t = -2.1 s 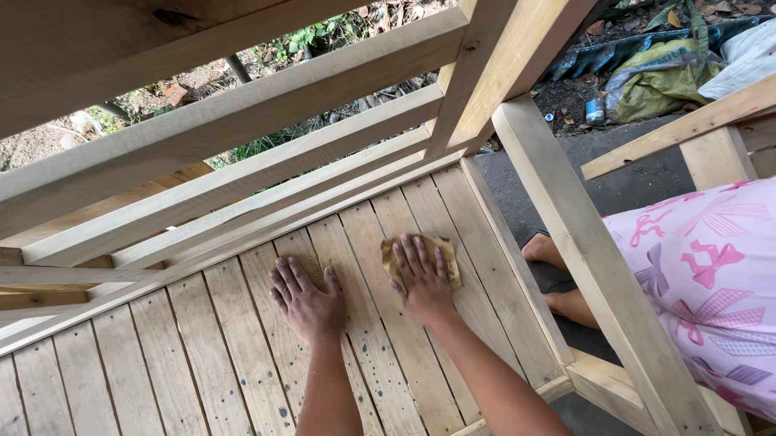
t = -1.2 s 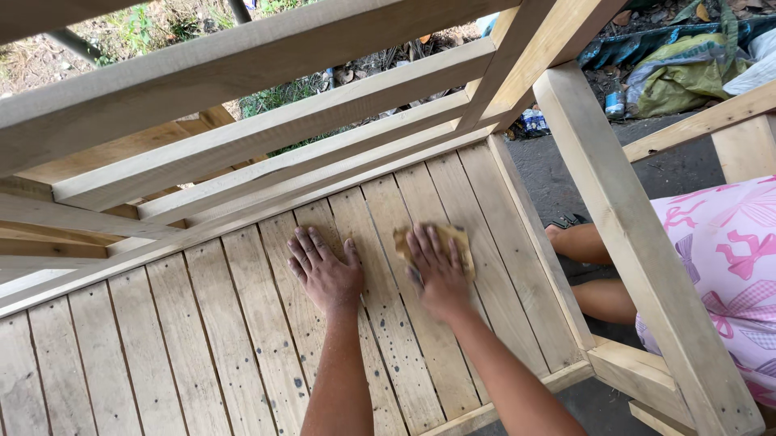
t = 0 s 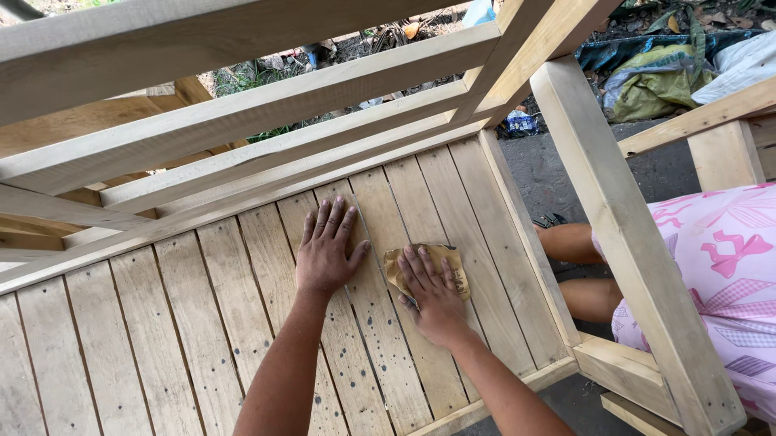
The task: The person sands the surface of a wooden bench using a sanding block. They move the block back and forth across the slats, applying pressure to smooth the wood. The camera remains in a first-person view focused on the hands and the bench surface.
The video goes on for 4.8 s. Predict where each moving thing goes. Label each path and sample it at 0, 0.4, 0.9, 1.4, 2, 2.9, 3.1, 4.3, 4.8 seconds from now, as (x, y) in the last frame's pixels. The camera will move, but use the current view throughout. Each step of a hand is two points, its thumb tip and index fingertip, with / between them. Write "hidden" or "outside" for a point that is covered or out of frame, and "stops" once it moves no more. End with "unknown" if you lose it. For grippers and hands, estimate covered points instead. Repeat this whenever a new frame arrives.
tan sandpaper sheet: (427, 272) (405, 213) (410, 203) (420, 217) (436, 274) (413, 238) (412, 221) (427, 268) (426, 242)
left hand: (367, 240)/(352, 204) (369, 240)/(353, 203) (366, 241)/(352, 206) (366, 244)/(352, 209) (367, 245)/(350, 209) (366, 244)/(351, 207) (366, 243)/(351, 206) (373, 236)/(357, 200) (393, 235)/(358, 192)
right hand: (394, 290)/(397, 250) (378, 229)/(385, 196) (385, 221)/(387, 190) (394, 226)/(394, 199) (408, 276)/(403, 246) (391, 245)/(389, 216) (386, 233)/(383, 205) (401, 277)/(407, 245) (404, 249)/(406, 219)

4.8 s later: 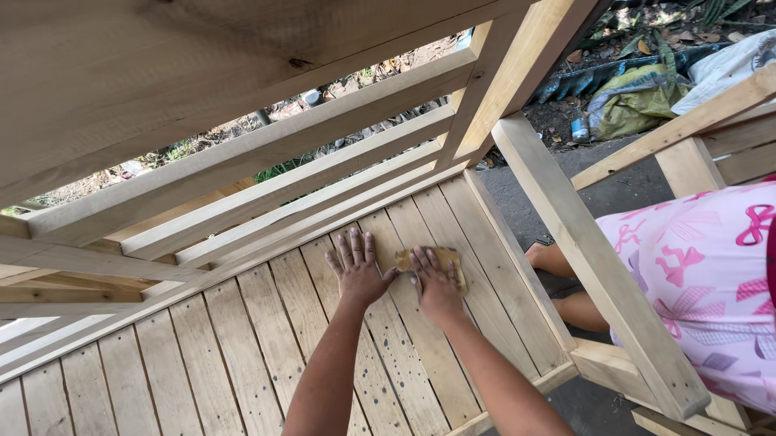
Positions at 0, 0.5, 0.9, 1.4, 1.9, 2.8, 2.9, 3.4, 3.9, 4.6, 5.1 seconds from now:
tan sandpaper sheet: (430, 270) (432, 280) (420, 275) (417, 261) (434, 262) (438, 282) (452, 310) (445, 309) (451, 304) (445, 288) (445, 287)
left hand: (400, 266)/(366, 231) (400, 303)/(359, 242) stops
right hand: (411, 278)/(411, 251) (417, 303)/(407, 276) (408, 291)/(395, 261) (402, 273)/(394, 249) (416, 273)/(408, 245) (439, 292)/(415, 261) (431, 314)/(423, 284) (429, 315)/(417, 285) (432, 313)/(426, 283) (440, 311)/(427, 276) (439, 308)/(424, 275)

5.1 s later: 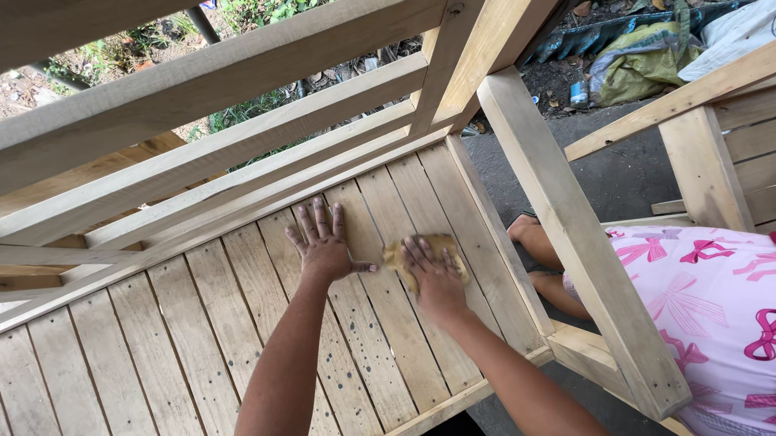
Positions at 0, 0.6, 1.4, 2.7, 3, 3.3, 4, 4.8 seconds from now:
tan sandpaper sheet: (426, 260) (443, 292) (433, 287) (413, 281) (405, 237) (415, 263) (397, 220) (438, 321)
left hand: (377, 273)/(334, 204) (379, 270)/(336, 203) (377, 271)/(335, 201) (378, 268)/(336, 201) (377, 245)/(339, 199) (380, 259)/(338, 206) (381, 265)/(338, 205) (421, 334)/(429, 320)
right hand: (419, 282)/(404, 247) (419, 295)/(414, 265) (409, 287)/(408, 256) (399, 295)/(386, 257) (381, 258)/(380, 223) (391, 280)/(389, 243) (378, 248)/(373, 211) (445, 313)/(439, 311)

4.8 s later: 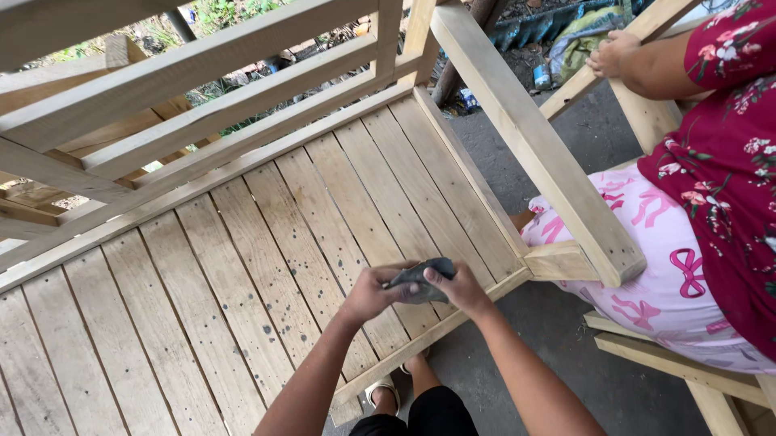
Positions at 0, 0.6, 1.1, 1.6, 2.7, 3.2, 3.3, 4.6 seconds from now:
tan sandpaper sheet: (423, 280) (358, 203) (350, 224) (360, 250) (397, 286) (409, 278) (418, 270) (346, 305)
left hand: (407, 289)/(413, 277) (391, 219)/(393, 198) (392, 254)/(387, 235) (397, 261)/(391, 241) (435, 307)/(435, 297) (438, 307)/(442, 297) (443, 302)/(446, 290) (376, 339)/(379, 324)
right hand: (429, 273)/(425, 277) (439, 268)/(440, 233) (435, 258)/(429, 229) (429, 253)/(421, 229) (427, 254)/(419, 230) (444, 263)/(430, 240) stops

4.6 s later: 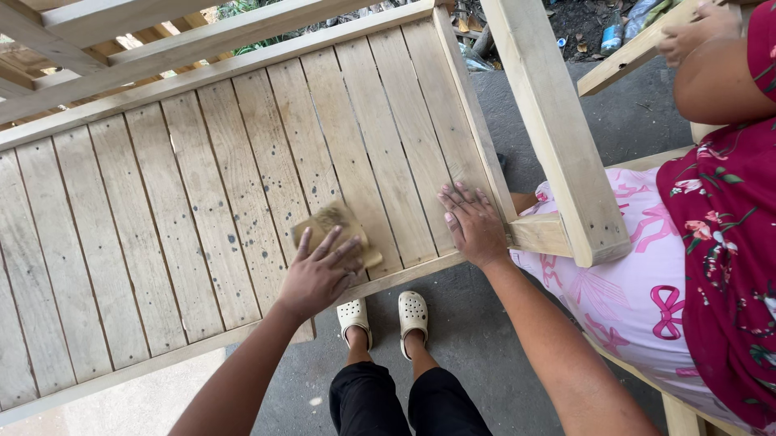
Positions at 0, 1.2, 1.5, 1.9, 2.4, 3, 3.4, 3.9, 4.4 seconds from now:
tan sandpaper sheet: (336, 239) (403, 226) (355, 245) (411, 227) (419, 208) (381, 204) (358, 186) (378, 223) (383, 243)
left hand: (358, 277)/(367, 264) (418, 268)/(444, 260) (367, 293)/(389, 278) (424, 274)/(443, 261) (452, 249)/(460, 230) (415, 222)/(415, 198) (391, 199)/(395, 179) (414, 235)/(412, 220) (417, 242)/(410, 219)

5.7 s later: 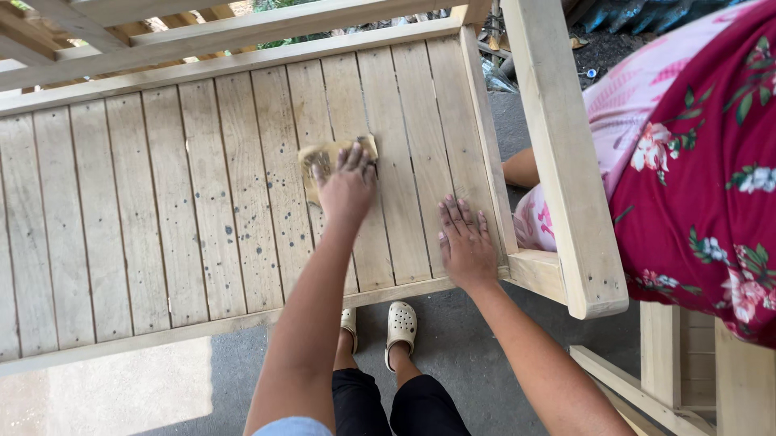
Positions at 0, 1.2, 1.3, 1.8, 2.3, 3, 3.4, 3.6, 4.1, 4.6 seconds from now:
tan sandpaper sheet: (337, 166) (361, 259) (353, 220) (360, 220) (337, 186) (345, 263) (344, 243) (337, 222) (334, 208) (338, 195)
left hand: (372, 172)/(370, 156) (391, 267)/(392, 250) (381, 236)/(383, 222) (394, 236)/(386, 209) (369, 200)/(370, 185) (373, 269)/(377, 253) (375, 255)/(376, 234) (362, 237)/(365, 222) (359, 220)/(363, 206) (365, 217)/(371, 205)
right hand: (443, 236)/(444, 204) (418, 207)/(427, 177) stops

